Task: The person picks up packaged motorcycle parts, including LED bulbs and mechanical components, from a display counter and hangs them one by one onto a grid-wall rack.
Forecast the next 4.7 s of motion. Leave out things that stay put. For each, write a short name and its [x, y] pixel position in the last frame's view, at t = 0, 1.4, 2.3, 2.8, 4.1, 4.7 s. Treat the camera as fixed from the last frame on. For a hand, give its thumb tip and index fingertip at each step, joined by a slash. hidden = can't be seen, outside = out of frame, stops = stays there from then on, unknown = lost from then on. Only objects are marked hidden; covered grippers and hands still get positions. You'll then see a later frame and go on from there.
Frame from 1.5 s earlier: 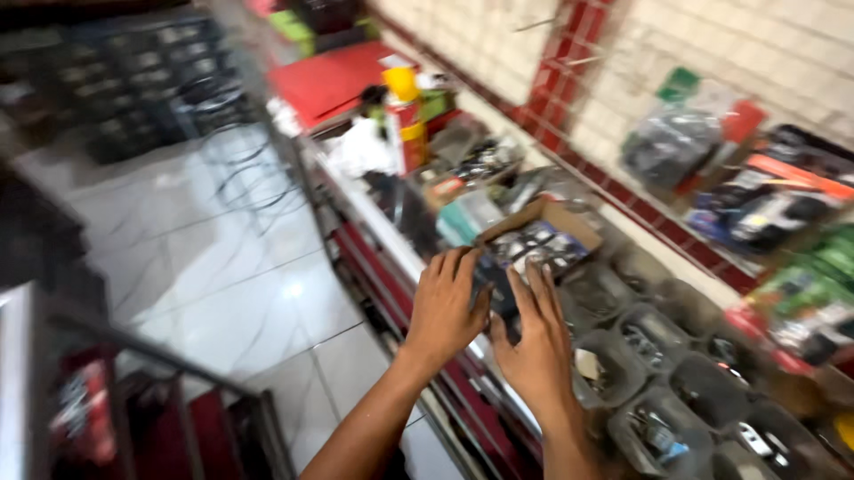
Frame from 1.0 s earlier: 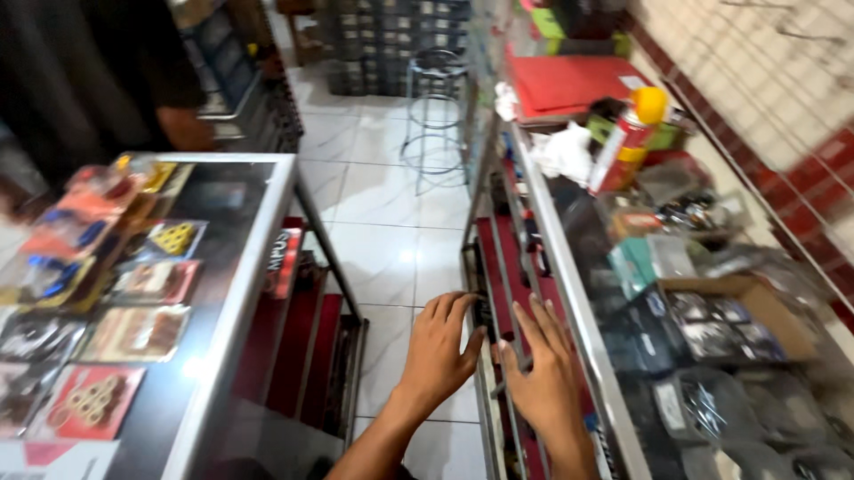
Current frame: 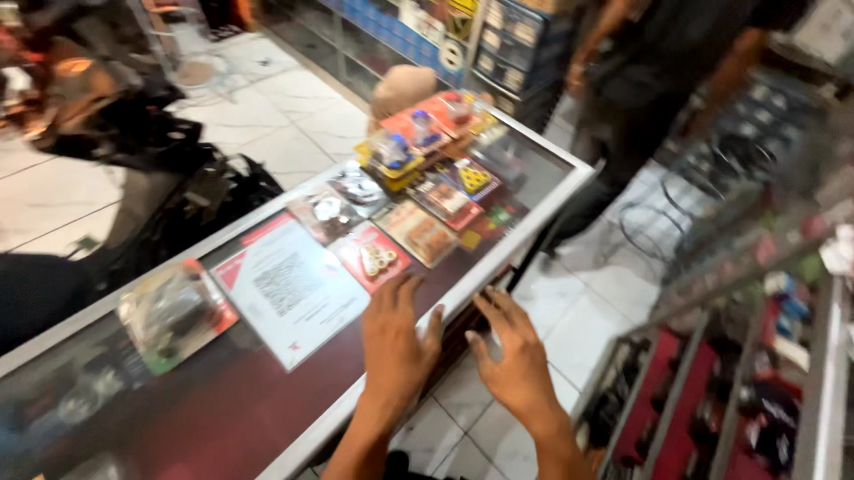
clear parts bag with green-white-red header: [176, 313] [154, 347] [295, 366] [492, 368] outside outside
left hand: [439, 308]/[420, 273] [186, 326]/[150, 338] [286, 328]/[292, 314] [489, 330]/[483, 324] outside unknown
right hand: [470, 336]/[478, 296] [200, 334]/[208, 317] [347, 397]/[364, 349] [525, 390]/[539, 361] outside unknown

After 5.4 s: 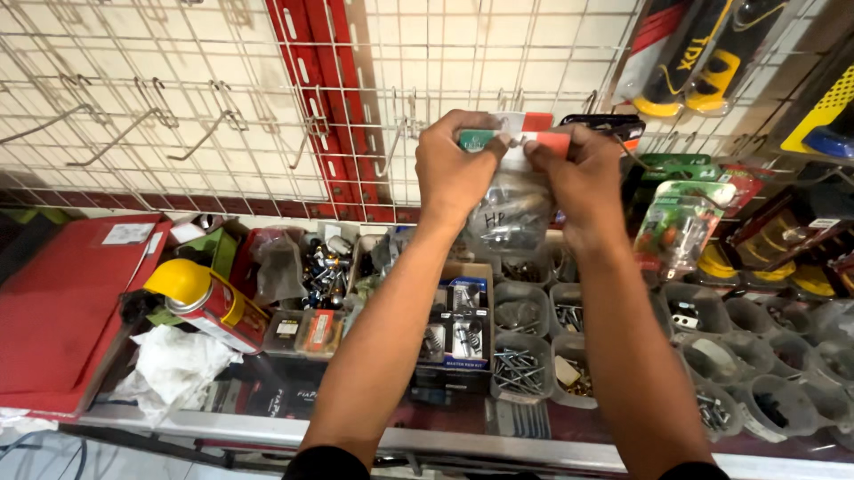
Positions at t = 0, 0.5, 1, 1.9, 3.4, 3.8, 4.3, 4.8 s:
clear parts bag with green-white-red header: [511, 187] [502, 171] [493, 175] [469, 172] stops
left hand: [505, 137]/[493, 123] [498, 139]/[479, 121] [493, 156]/[460, 128] [430, 462]/[391, 439] unknown
right hand: [529, 148]/[532, 142] [519, 167]/[554, 131] [505, 205]/[546, 155] [461, 462]/[445, 409] unknown

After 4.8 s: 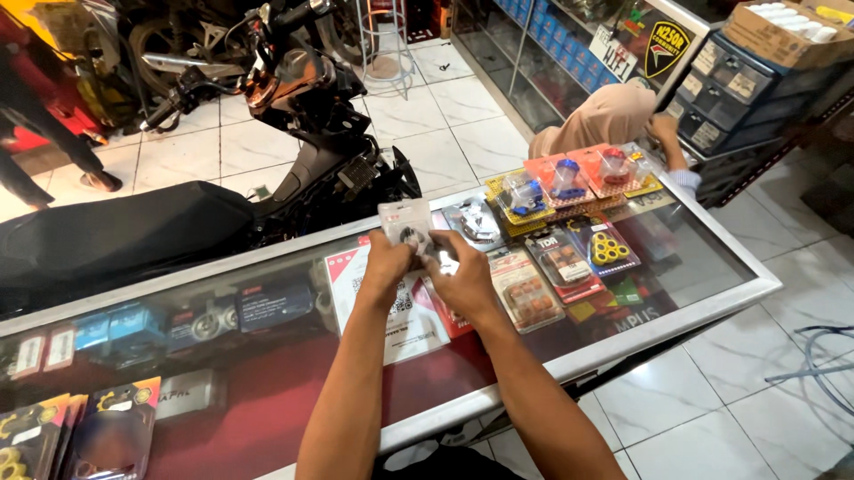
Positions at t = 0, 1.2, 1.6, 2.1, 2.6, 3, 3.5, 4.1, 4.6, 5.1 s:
grey-white carded blister pack: [408, 232] [427, 403] [472, 462] outside outside outside outside outside hidden hidden
left hand: [414, 237]/[408, 232] [412, 477]/[385, 338] outside/[464, 411] outside/[588, 461] outside outside outside unknown
right hand: [427, 257]/[431, 231] [434, 424]/[472, 354] outside/[519, 423] outside outside outside outside unknown

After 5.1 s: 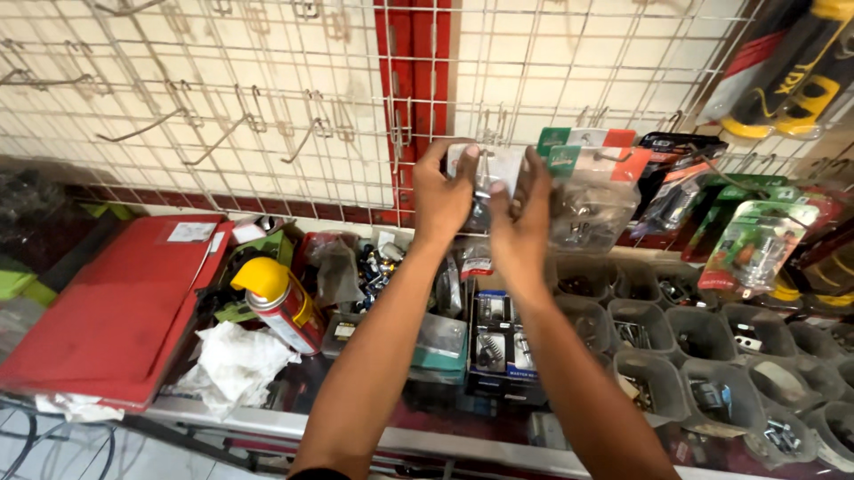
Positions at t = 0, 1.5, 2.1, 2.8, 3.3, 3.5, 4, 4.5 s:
grey-white carded blister pack: [484, 184] [484, 159] [481, 171] stops
left hand: [475, 148]/[472, 146] [478, 173]/[447, 154] [432, 343]/[422, 304] outside outside outside unknown
right hand: [497, 188]/[525, 153] [457, 238]/[500, 163] [442, 366]/[437, 294] outside/[325, 478] outside outside unknown

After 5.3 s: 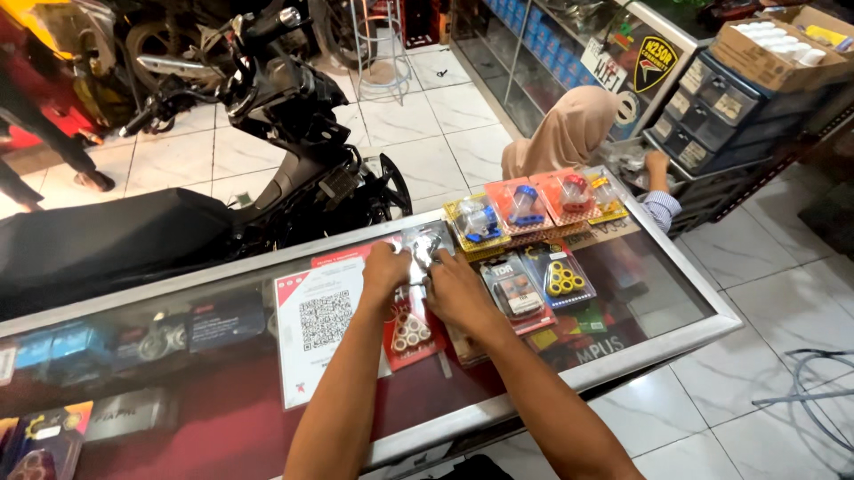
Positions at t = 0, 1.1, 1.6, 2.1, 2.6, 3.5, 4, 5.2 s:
black carded blister pack: [427, 251] [586, 401] outside outside outside hidden hidden hidden
left hand: [406, 255]/[396, 254] [564, 376]/[576, 389] outside outside outside unknown
right hand: [429, 288]/[435, 279] [644, 412]/[618, 391] outside outside outside unknown

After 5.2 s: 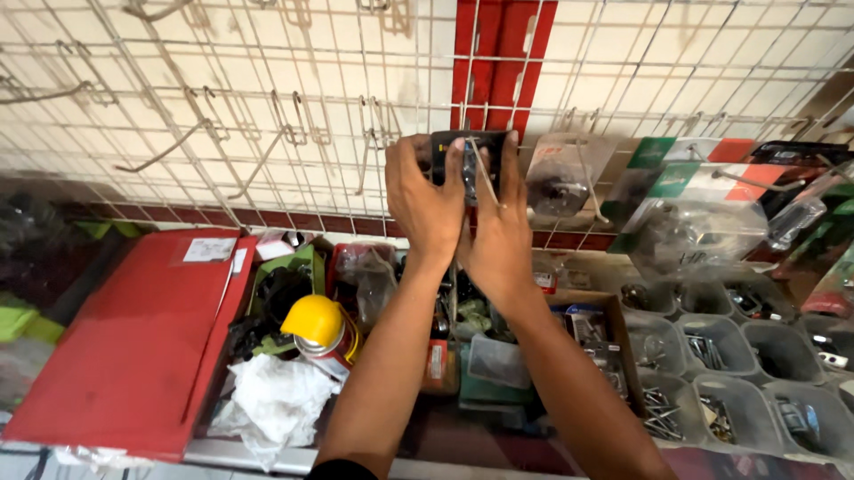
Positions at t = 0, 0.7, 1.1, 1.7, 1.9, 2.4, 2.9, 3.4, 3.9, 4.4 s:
left hand: [459, 143]/[428, 145] [461, 249]/[427, 226] [459, 409]/[435, 374] outside outside unknown
right hand: [457, 211]/[479, 147] [473, 287]/[494, 211] [482, 410]/[471, 348] outside outside outside unknown

